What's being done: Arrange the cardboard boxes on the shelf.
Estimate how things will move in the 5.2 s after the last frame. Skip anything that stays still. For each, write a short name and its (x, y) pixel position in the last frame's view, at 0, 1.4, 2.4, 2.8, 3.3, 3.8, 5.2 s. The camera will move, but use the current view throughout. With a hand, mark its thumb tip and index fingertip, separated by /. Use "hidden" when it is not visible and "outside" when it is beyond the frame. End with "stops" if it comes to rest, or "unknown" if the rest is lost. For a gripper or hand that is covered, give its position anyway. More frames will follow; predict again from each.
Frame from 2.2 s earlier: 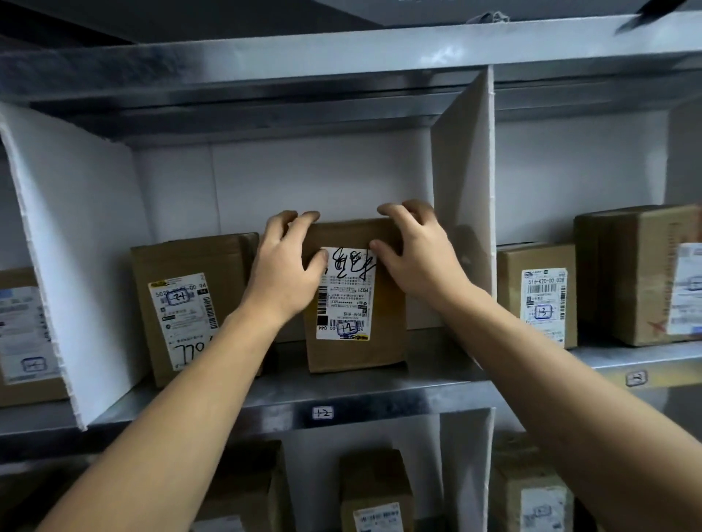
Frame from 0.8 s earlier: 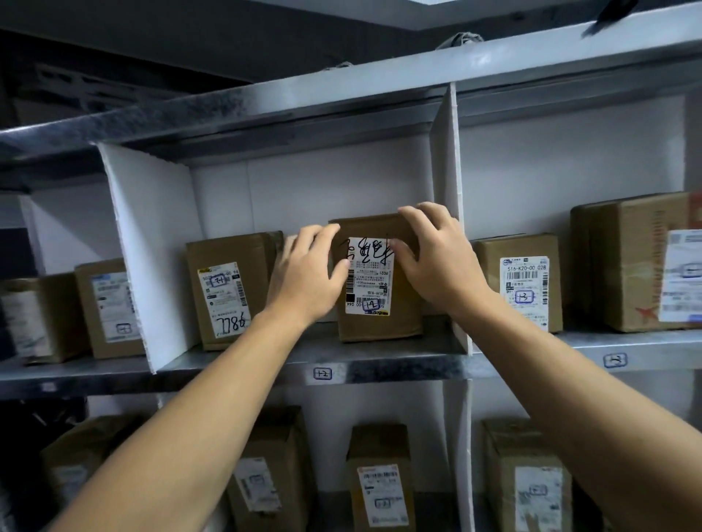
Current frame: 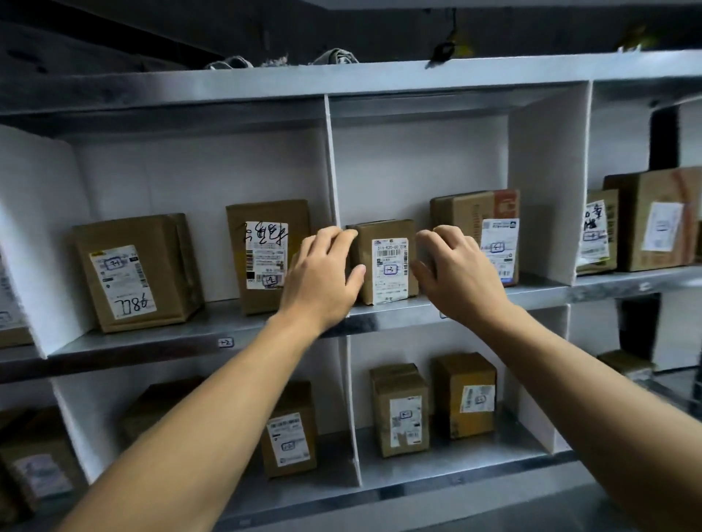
small brown box with long white label: (385, 261) (382, 261) (369, 261) stops
brown box with curved red stripe: (656, 219) (656, 219) (656, 219) (656, 219) (656, 219) (656, 219) (609, 231)
left hand: (362, 264)/(352, 230) (380, 245)/(367, 221) (466, 217)/(459, 192) (478, 217)/(471, 193) (493, 231)/(485, 204) (609, 244)/(605, 213) (671, 182)/(659, 164)
right hand: (413, 264)/(420, 241) (398, 238)/(394, 216) (498, 215)/(503, 186) (510, 214)/(515, 186) (546, 235)/(549, 217) (640, 249)/(650, 228) (688, 184)/(685, 166)

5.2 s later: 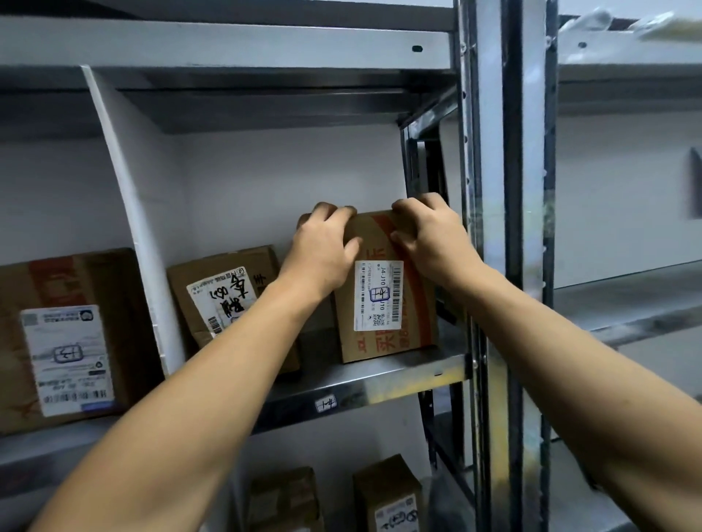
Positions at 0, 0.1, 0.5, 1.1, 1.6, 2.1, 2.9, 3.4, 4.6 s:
left hand: (359, 233)/(351, 205) (361, 234)/(352, 205) (286, 242)/(274, 212) (249, 282)/(239, 249) (214, 307)/(204, 264) outside unknown
right hand: (396, 234)/(396, 206) (394, 235)/(396, 206) (332, 248)/(336, 214) (299, 301)/(306, 269) (279, 354)/(290, 321) outside unknown

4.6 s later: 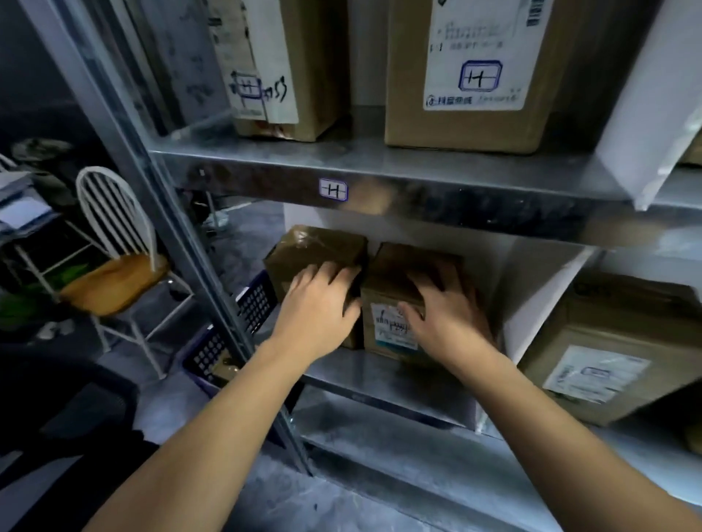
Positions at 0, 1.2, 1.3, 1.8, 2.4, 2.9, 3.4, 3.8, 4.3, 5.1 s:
brown box with glossy taped top: (313, 274) (320, 281) (325, 284) (323, 285) (313, 289) stops
small brown box with blue-edged label marked 315: (408, 304) (434, 313) (435, 321) stops
brown box with black marks on top tape: (609, 349) (609, 349) (609, 349) (609, 349) (609, 349) (609, 349) (609, 349) (601, 349) (587, 345) (560, 339)
left hand: (353, 302)/(349, 271) (348, 275)/(350, 247) (321, 269)/(321, 242) (297, 271)/(300, 249) (301, 282)/(306, 258) (429, 358)/(437, 326) (623, 425)/(619, 375) (622, 347)/(611, 298) (608, 343)/(600, 297) outside
right hand: (400, 302)/(407, 271) (392, 288)/(410, 264) (363, 285)/(377, 255) (318, 274)/(327, 259) (336, 294)/(349, 275) (469, 398)/(483, 377) outside outside (682, 354)/(684, 320) outside

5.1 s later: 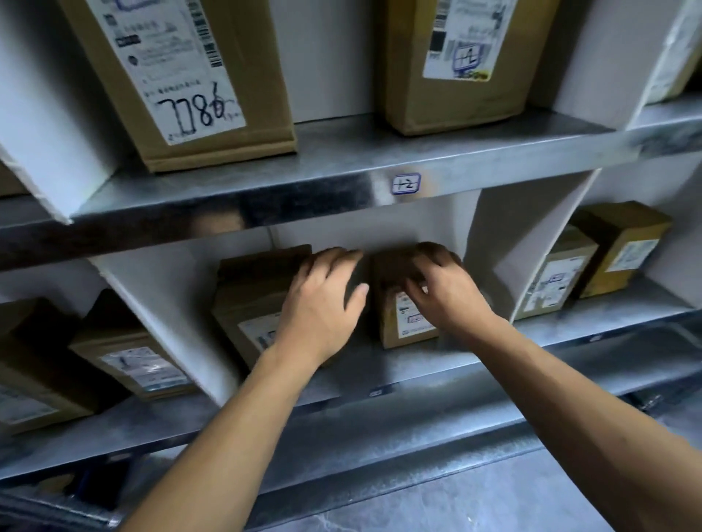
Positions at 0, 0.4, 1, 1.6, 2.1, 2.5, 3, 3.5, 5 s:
small brown box with wide white label: (406, 298) (402, 297) (413, 297) (424, 300) stops
small brown box with torn label: (555, 274) (555, 274) (555, 274) (555, 274) (555, 274) (555, 274) (555, 274) (553, 266) (518, 275)
left hand: (359, 284)/(352, 253) (404, 290)/(396, 261) (412, 300)/(405, 276) (421, 302)/(407, 277) (421, 327)/(404, 299) (488, 368)/(466, 330) (597, 327)/(579, 290) (565, 262)/(547, 232) (645, 238)/(629, 208)
right hand: (405, 282)/(408, 270) (435, 290)/(429, 270) (446, 291)/(443, 276) (451, 292)/(445, 275) (480, 323)/(479, 303) (554, 372)/(547, 343) (624, 323)/(619, 297) (586, 256)/(572, 236) (667, 239)/(661, 221)

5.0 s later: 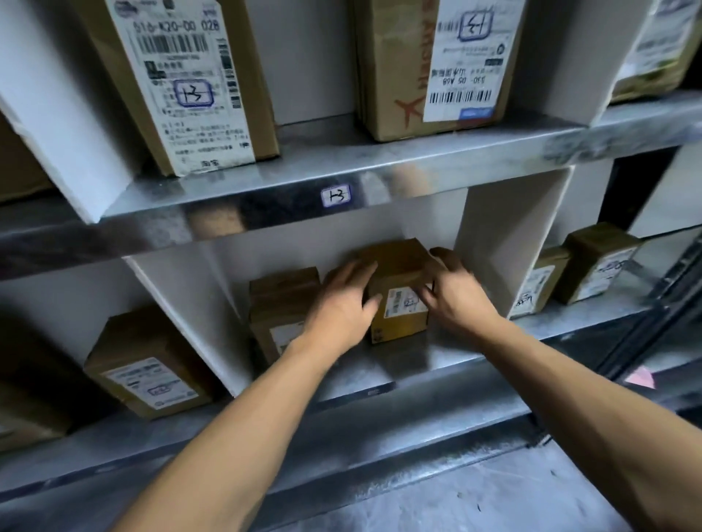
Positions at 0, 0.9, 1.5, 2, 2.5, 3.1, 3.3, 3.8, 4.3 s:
small orange-brown box: (397, 292) (414, 296) stops
left hand: (377, 293)/(371, 257) (407, 293)/(397, 275) (410, 300)/(392, 275) (474, 372)/(457, 338) (594, 353)/(578, 316) (608, 262)/(590, 239) (628, 254)/(613, 229) (614, 261)/(600, 244) (618, 245)/(596, 230)
right hand: (419, 289)/(421, 266) (438, 282)/(433, 269) (448, 294)/(441, 271) (526, 371)/(518, 346) (626, 354)/(621, 329) (627, 261)/(621, 240) (630, 259)/(615, 234) (637, 259)/(625, 242) (632, 249)/(624, 231)

